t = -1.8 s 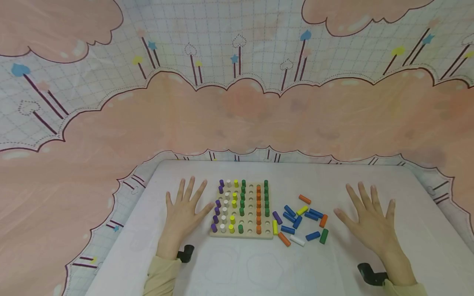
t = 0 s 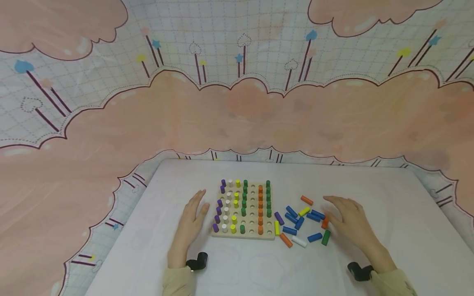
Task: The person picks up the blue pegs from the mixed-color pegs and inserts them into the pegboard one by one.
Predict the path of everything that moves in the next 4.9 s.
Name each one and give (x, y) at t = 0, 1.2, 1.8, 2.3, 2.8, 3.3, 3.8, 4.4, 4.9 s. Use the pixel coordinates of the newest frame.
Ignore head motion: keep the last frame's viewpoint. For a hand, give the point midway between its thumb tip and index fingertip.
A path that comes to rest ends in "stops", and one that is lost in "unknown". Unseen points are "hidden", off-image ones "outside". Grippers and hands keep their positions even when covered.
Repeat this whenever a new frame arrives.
blue peg: (318, 215) (318, 215) (316, 213) (315, 211) (315, 209) (310, 204) (301, 198) (285, 192) (273, 187)
left hand: (201, 197) (209, 217) stops
right hand: (320, 206) (313, 207) (310, 210) (308, 212) (308, 211) (303, 204) (294, 197) (278, 191) (267, 186)

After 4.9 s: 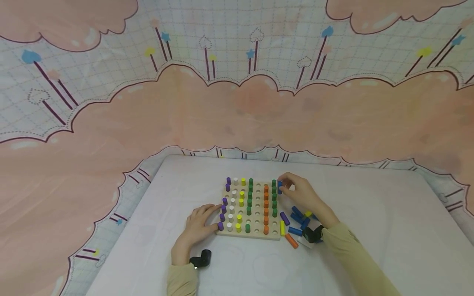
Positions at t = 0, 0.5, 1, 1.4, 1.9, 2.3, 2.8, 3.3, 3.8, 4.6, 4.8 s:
blue peg: (280, 187) (268, 183) (262, 180) (259, 180) stops
right hand: (274, 185) (263, 181) (256, 179) (253, 179) (252, 180) (253, 181) (254, 181) (263, 179) (279, 181) (288, 199) (288, 203)

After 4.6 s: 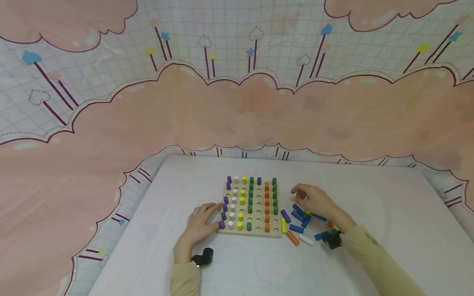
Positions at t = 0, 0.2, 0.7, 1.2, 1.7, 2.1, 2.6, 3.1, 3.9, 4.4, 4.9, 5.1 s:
blue peg: (298, 210) (298, 210) (297, 207) (296, 207) (294, 205) (292, 201) (286, 196) (277, 189) (262, 185) (260, 185) stops
right hand: (288, 197) (289, 201) (290, 205) (288, 207) (287, 204) (285, 200) (280, 195) (271, 188) (257, 183) stops

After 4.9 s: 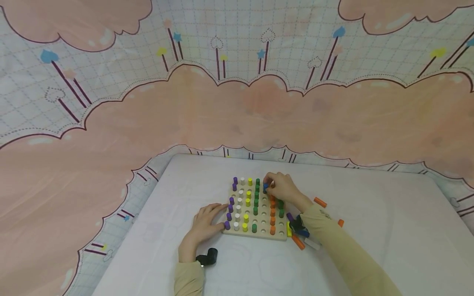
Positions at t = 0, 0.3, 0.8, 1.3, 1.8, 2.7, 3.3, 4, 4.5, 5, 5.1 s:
blue peg: (303, 220) (303, 220) (303, 220) (303, 220) (303, 220) (303, 220) (301, 219) (301, 220) (299, 214) (295, 206) (294, 205)
right hand: (260, 187) (261, 187) (261, 188) (260, 187) (267, 187) (289, 207) (293, 217) (292, 218) (291, 214) (287, 205) (285, 204)

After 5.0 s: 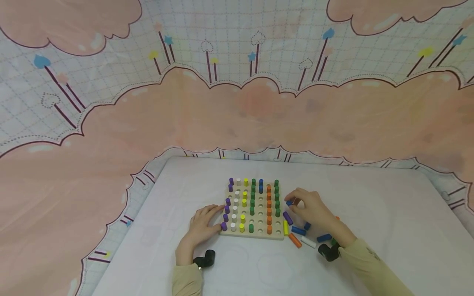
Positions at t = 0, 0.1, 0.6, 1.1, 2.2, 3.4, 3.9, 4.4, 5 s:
blue peg: (290, 205) (289, 204) (278, 198) (269, 194) (261, 194) stops
right hand: (282, 204) (281, 203) (271, 197) (262, 191) (255, 193) (255, 193) (263, 190) (276, 196) (289, 208)

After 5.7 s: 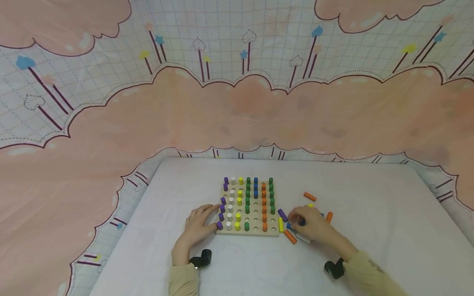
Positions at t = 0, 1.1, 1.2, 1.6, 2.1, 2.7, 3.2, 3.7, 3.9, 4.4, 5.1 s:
blue peg: (291, 227) (289, 223) (289, 223) (284, 216) (275, 206) (261, 202) (258, 200) stops
right hand: (285, 222) (282, 223) (282, 222) (280, 216) (269, 205) (254, 200) (252, 199) (250, 199) (250, 199) (250, 199) (255, 197)

